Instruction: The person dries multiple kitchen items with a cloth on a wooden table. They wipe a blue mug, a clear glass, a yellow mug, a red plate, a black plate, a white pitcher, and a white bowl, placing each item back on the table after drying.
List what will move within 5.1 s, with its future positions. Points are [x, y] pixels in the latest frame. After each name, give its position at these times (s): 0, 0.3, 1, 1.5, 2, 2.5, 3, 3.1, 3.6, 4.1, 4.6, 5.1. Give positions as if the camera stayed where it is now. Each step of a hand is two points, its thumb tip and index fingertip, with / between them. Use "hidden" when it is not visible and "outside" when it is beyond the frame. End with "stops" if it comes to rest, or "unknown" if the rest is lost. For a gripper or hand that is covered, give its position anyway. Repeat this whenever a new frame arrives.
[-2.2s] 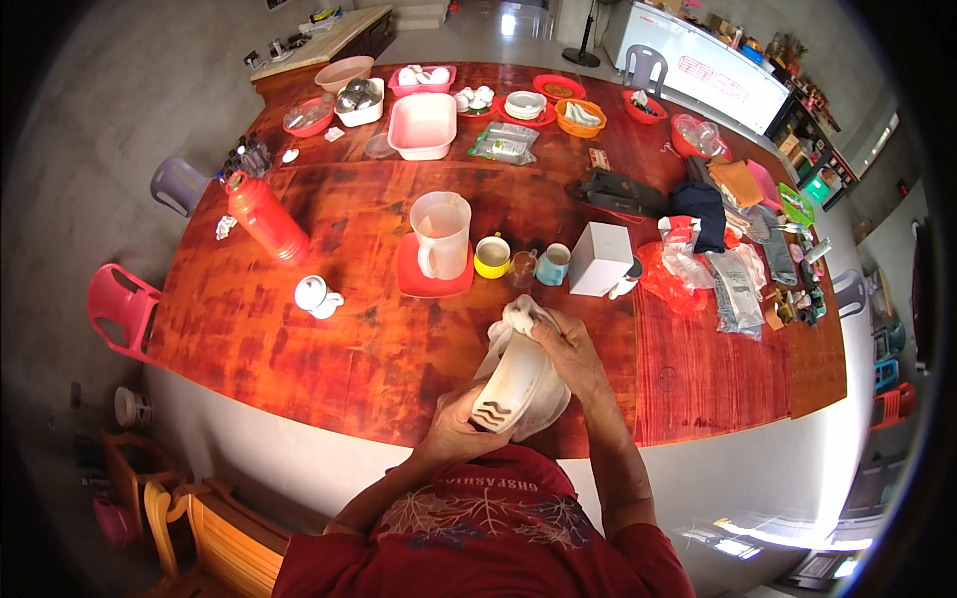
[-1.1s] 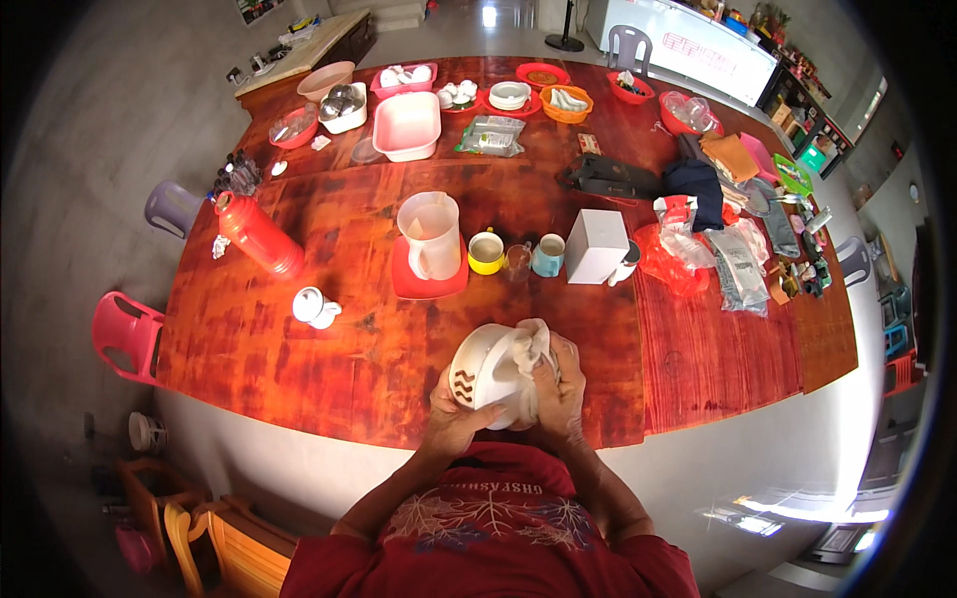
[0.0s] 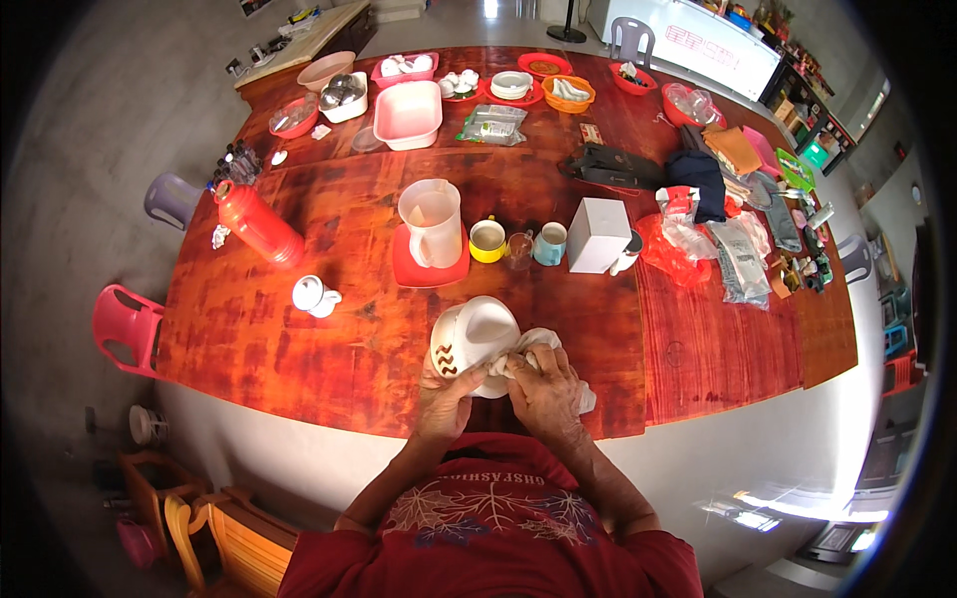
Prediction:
white plastic pitcher lid: [476, 344] [471, 345] [474, 340] [493, 355] [492, 366] [519, 385] [500, 381] [499, 379] [494, 371] [507, 383] [521, 395] [510, 390]
white drying cloth: [531, 357] [505, 385] [495, 382] [531, 325] [499, 332] [563, 371] [526, 354] [514, 355] [521, 347] [494, 375] [573, 372] [547, 363]
left hand: [482, 369]/[465, 326] [474, 374]/[459, 333] [462, 367]/[458, 334] [485, 381]/[477, 335] [516, 394]/[509, 365] [513, 422]/[503, 356] [512, 393]/[500, 371] [506, 381]/[492, 368] [505, 389]/[486, 375] [513, 401]/[500, 368] [512, 431]/[494, 372] [520, 421]/[499, 393]
right hand: [514, 378]/[511, 359] [496, 403]/[492, 388] [498, 406]/[487, 387] [537, 330]/[538, 304] [500, 351]/[490, 330] [544, 347]/[542, 353] [496, 374]/[496, 359] [470, 391]/[462, 377] [526, 330]/[524, 313] [506, 372]/[501, 348] [564, 361]/[551, 345] [539, 364]/[539, 344]

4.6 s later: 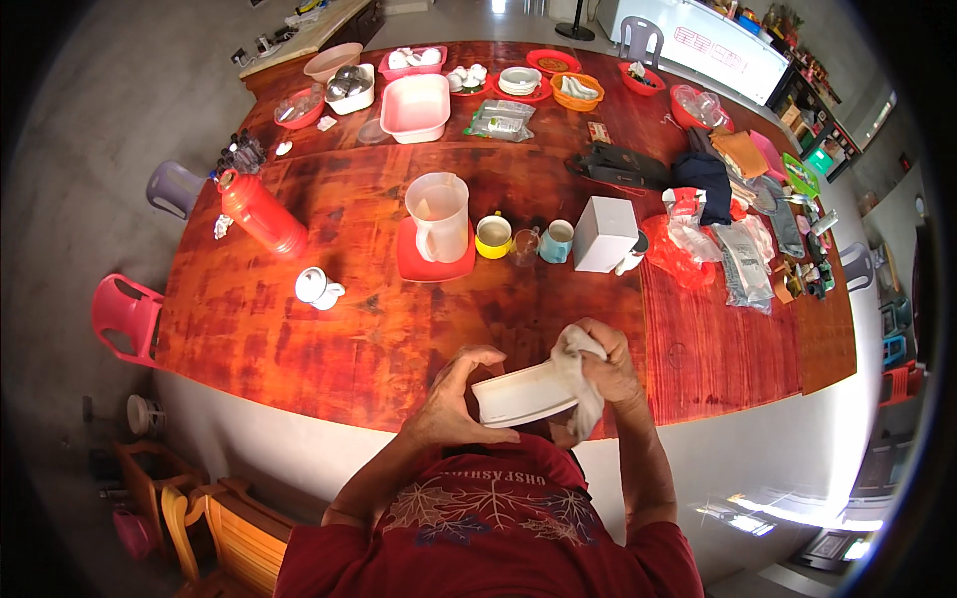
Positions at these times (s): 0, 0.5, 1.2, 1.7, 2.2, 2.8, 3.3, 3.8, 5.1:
white plastic pitcher lid: [526, 393] [516, 388] [523, 395] [523, 397] [522, 399] [517, 370] [513, 348] [510, 346] [482, 345]
white drying cloth: [579, 371] [554, 362] [562, 379] [522, 407] [577, 388] [506, 396] [503, 378] [510, 372] [551, 389]
left hand: [516, 430]/[499, 370] [524, 419]/[504, 391] [527, 426]/[503, 405] [530, 432]/[526, 391] [526, 431]/[509, 395] [525, 410]/[508, 380] [463, 345]/[489, 344] [469, 343]/[495, 338] [457, 337]/[462, 319]
right hand: [569, 360]/[557, 343] [545, 363]/[546, 343] [562, 351]/[558, 340] [524, 411]/[531, 370] [567, 377]/[565, 355] [511, 397]/[503, 383] [489, 404]/[485, 377] [528, 360]/[532, 332] [551, 392]/[543, 356]

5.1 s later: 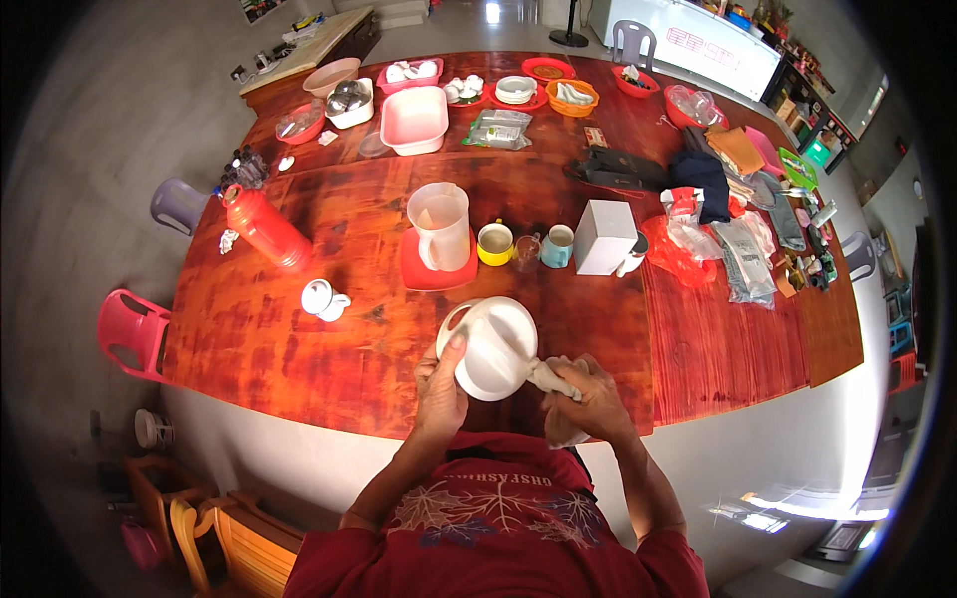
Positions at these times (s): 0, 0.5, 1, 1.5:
white plastic pitcher lid: [487, 347] [488, 348] [519, 361] [499, 363]
white drying cloth: [556, 389] [504, 368] [478, 384] [520, 365]
left hand: [463, 339]/[468, 322] [461, 340]/[472, 325] [481, 368]/[491, 358] [466, 352]/[488, 333]
right hand: [557, 391]/[548, 357] [519, 403]/[500, 371] [481, 402]/[477, 379] [506, 346]/[522, 308]

